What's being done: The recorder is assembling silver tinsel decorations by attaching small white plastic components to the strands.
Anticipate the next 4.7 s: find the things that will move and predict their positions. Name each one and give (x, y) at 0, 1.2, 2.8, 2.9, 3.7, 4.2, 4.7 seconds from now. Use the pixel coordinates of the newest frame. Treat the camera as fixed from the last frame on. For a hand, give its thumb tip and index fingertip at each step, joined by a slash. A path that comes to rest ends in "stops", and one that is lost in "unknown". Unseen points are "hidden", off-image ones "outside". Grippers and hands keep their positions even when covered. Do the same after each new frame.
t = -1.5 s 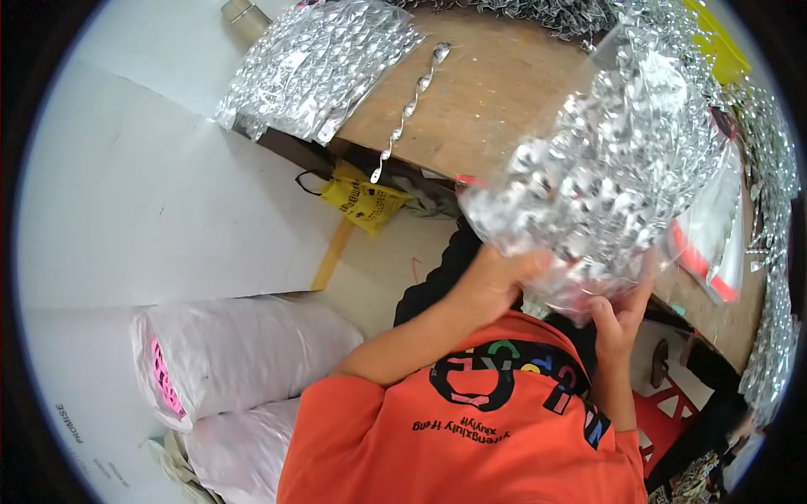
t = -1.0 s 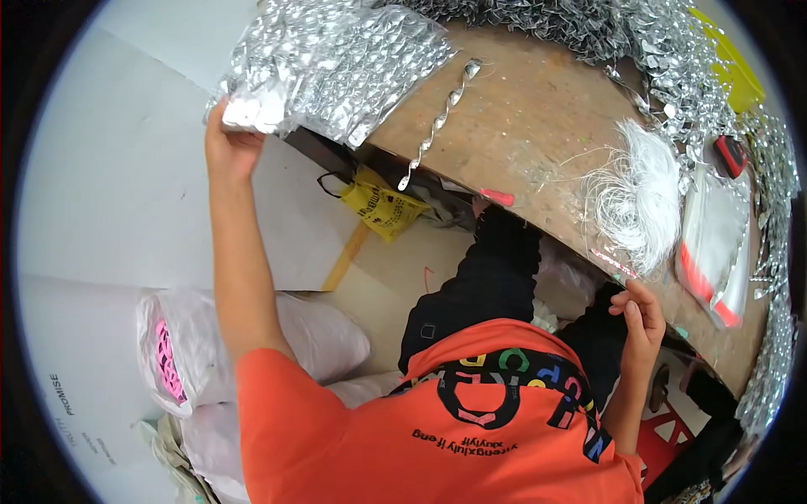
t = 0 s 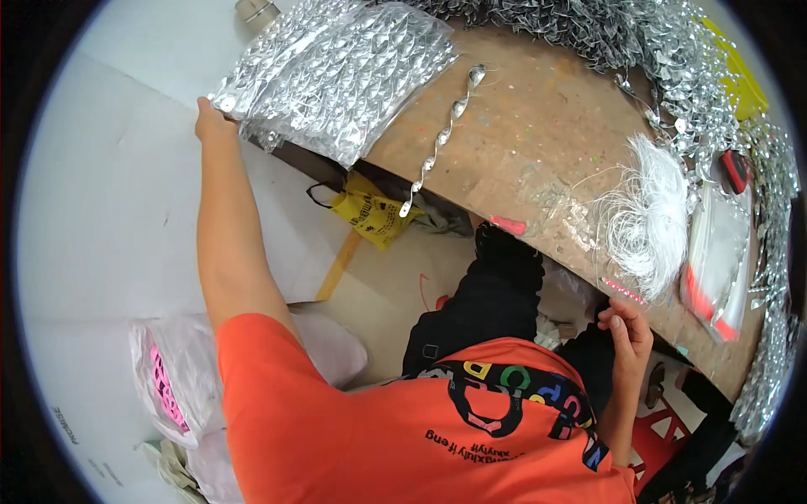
clear bag of silver spiral strips: (309, 57) (349, 69) stops
silver spiral strip: (443, 137) (471, 117) (603, 208) stops
silver spiral strip: hidden hidden hidden hidden (675, 275) (605, 383) (562, 266)
left hand: (207, 95)/(215, 98) (442, 154)/(438, 133) (535, 200)/(531, 178) (536, 204)/(533, 182) (545, 221)/(548, 190) (578, 381)/(617, 360) (556, 307)/(558, 281)
right hand: (615, 319)/(612, 303) (620, 353)/(617, 339) (705, 196)/(705, 186) (707, 191)/(706, 179) (683, 274)/(691, 266) (617, 377)/(627, 371) (621, 311)/(628, 303)

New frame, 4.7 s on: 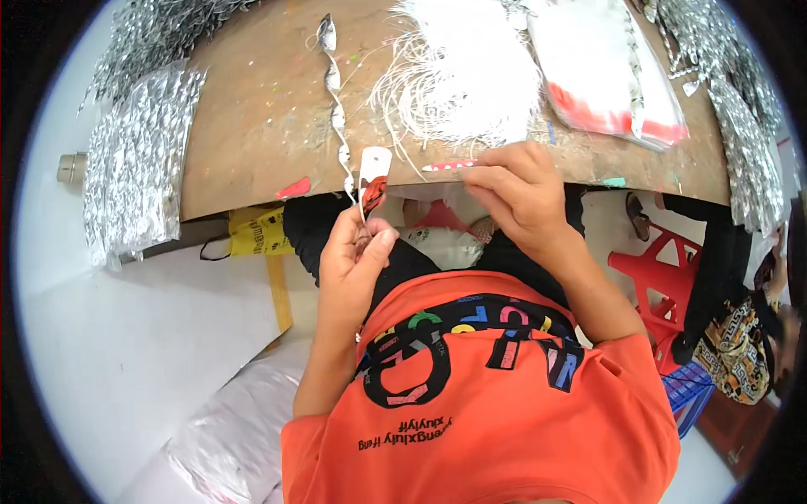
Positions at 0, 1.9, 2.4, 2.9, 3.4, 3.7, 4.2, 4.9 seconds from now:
silver spiral strip: (371, 189) (414, 199) (396, 209) (377, 206) (418, 198) (423, 198) (426, 198) (432, 199)
thin white string: hidden (451, 210) (435, 234) (431, 232) (445, 206) (449, 189) (452, 188) (458, 190)
left hand: (389, 234)/(382, 205) (418, 240)/(409, 202) (430, 241)/(431, 218) (411, 228)/(410, 226) (417, 234)/(425, 204) (421, 235)/(429, 206) (424, 237)/(429, 208) (430, 235)/(434, 207)
right hand: (483, 186)/(478, 174) (457, 201)/(447, 153) (439, 235)/(417, 172) (447, 235)/(442, 223) (472, 216)/(473, 210) (473, 196)/(475, 193) (480, 197)/(479, 196) (485, 199)/(482, 196)

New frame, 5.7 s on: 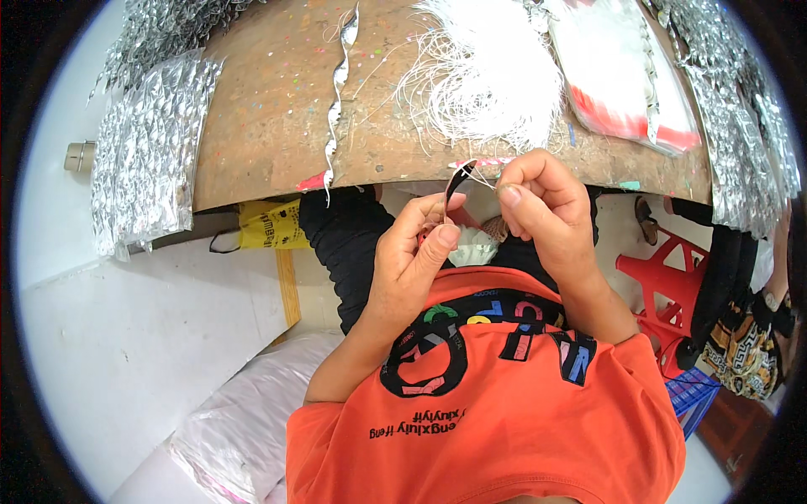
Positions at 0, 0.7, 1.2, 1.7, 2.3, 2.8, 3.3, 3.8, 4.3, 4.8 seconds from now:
silver spiral strip: (454, 192) (465, 210) (500, 212) (503, 196) (525, 186) (457, 217) (426, 247) (444, 269) (361, 291) (358, 293)
thin white string: (483, 181) (486, 177) (507, 204) (503, 177) (502, 190) (501, 198) (477, 214) (475, 228) (485, 226) (481, 222)
left hand: (452, 229)/(458, 201) (472, 237)/(469, 201) (485, 212)/(496, 191) (483, 177)/(488, 189) (530, 201)/(533, 174) (453, 232)/(457, 210) (424, 256)/(426, 240) (450, 290)/(456, 245) (472, 242)/(473, 233) (463, 235)/(465, 228)
right hand: (509, 189)/(508, 192) (511, 184)/(507, 180) (519, 205)/(513, 197) (540, 187)/(519, 169) (570, 178)/(559, 177) (544, 176)/(530, 182) (528, 179)/(515, 183) (501, 200)/(490, 207) (505, 206)/(493, 213) (507, 204)/(494, 207)

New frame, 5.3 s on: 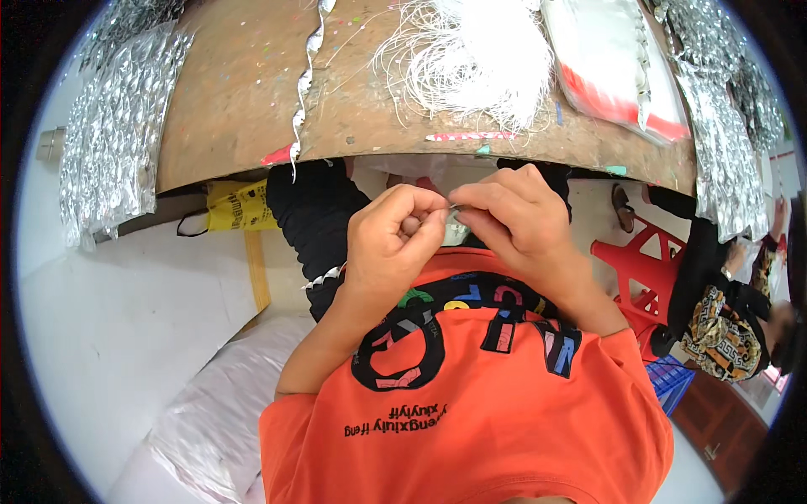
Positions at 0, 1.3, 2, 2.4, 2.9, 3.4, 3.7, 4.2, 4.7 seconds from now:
silver spiral strip: (328, 275) (334, 269) (320, 279) (328, 275) (328, 280) (329, 299) (346, 369) (349, 410) (446, 217)
thin white string: (451, 207) (450, 204) (462, 209) (455, 208) (477, 193) (462, 213) (487, 215) (533, 218) hidden
left hand: (438, 215)/(437, 210) (445, 213)/(446, 207) (442, 205)/(445, 203) (447, 203)/(448, 202) (450, 210)/(455, 202) (453, 217)/(456, 215) (456, 238)/(452, 226) (476, 275)/(490, 253) (396, 222)/(404, 203)
right hand: (476, 208)/(471, 191) (466, 205)/(466, 194) (473, 201)/(470, 188) (469, 207)/(470, 200) (501, 184)/(498, 179) (471, 222)/(468, 203) (480, 220)/(490, 220) (579, 194)/(584, 193) unknown

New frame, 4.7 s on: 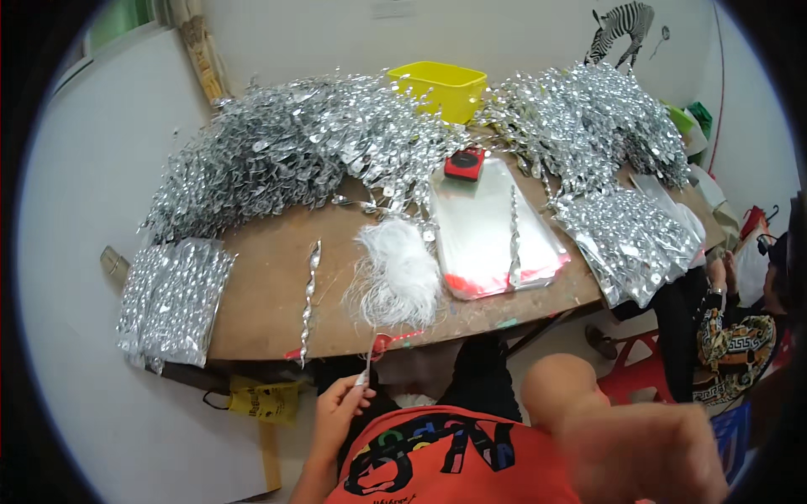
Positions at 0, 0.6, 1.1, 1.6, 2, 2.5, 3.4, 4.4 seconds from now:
silver spiral strip: (308, 302) (308, 302) (308, 302) (302, 291) (285, 301) stops
silver spiral strip: (367, 365) (347, 342) (292, 311) (301, 288) (283, 305) stops
left hand: (362, 388)/(368, 379) (343, 358)/(349, 351) (297, 281)/(293, 275) (303, 309)/(295, 294) (319, 350)/(310, 327) (416, 389)/(417, 380) (419, 397)/(423, 389) (406, 397)/(407, 394)

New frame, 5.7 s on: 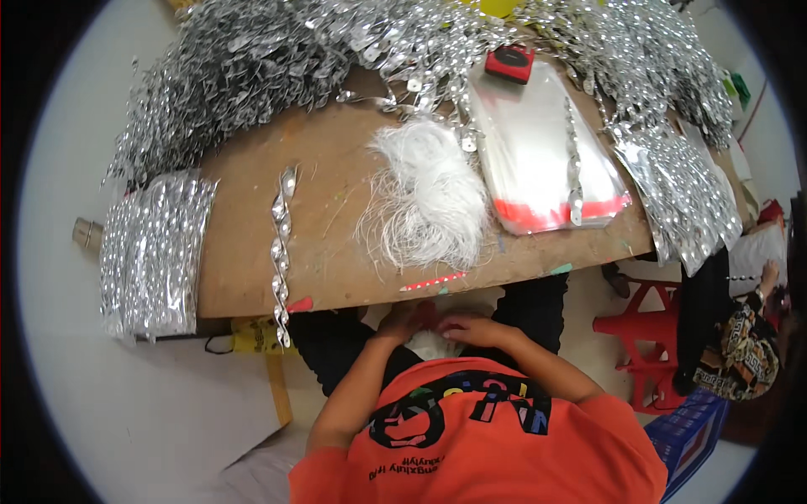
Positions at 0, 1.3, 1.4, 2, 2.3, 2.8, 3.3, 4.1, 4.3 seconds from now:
silver spiral strip: hidden (369, 265) (358, 275) (330, 332) (314, 344) (338, 341) (414, 286) (411, 309) (410, 310)
thin white string: hidden hidden hidden hidden hidden hidden (436, 287) (410, 294) (407, 304)
left hand: (426, 323)/(425, 304) (318, 261)/(337, 231) (310, 257)/(332, 228) (300, 293)/(324, 267) (286, 303)/(305, 280) (322, 301)/(338, 279) (404, 301)/(423, 276) (411, 320)/(418, 288) (396, 311)/(406, 289)
right hand: (447, 336)/(441, 330) (468, 306)/(469, 302) (463, 317)/(463, 314) (412, 267)/(405, 261) (368, 246)/(358, 243) (362, 240)/(360, 239) (455, 285)/(448, 258) (431, 298)/(419, 278) (428, 302)/(420, 292)

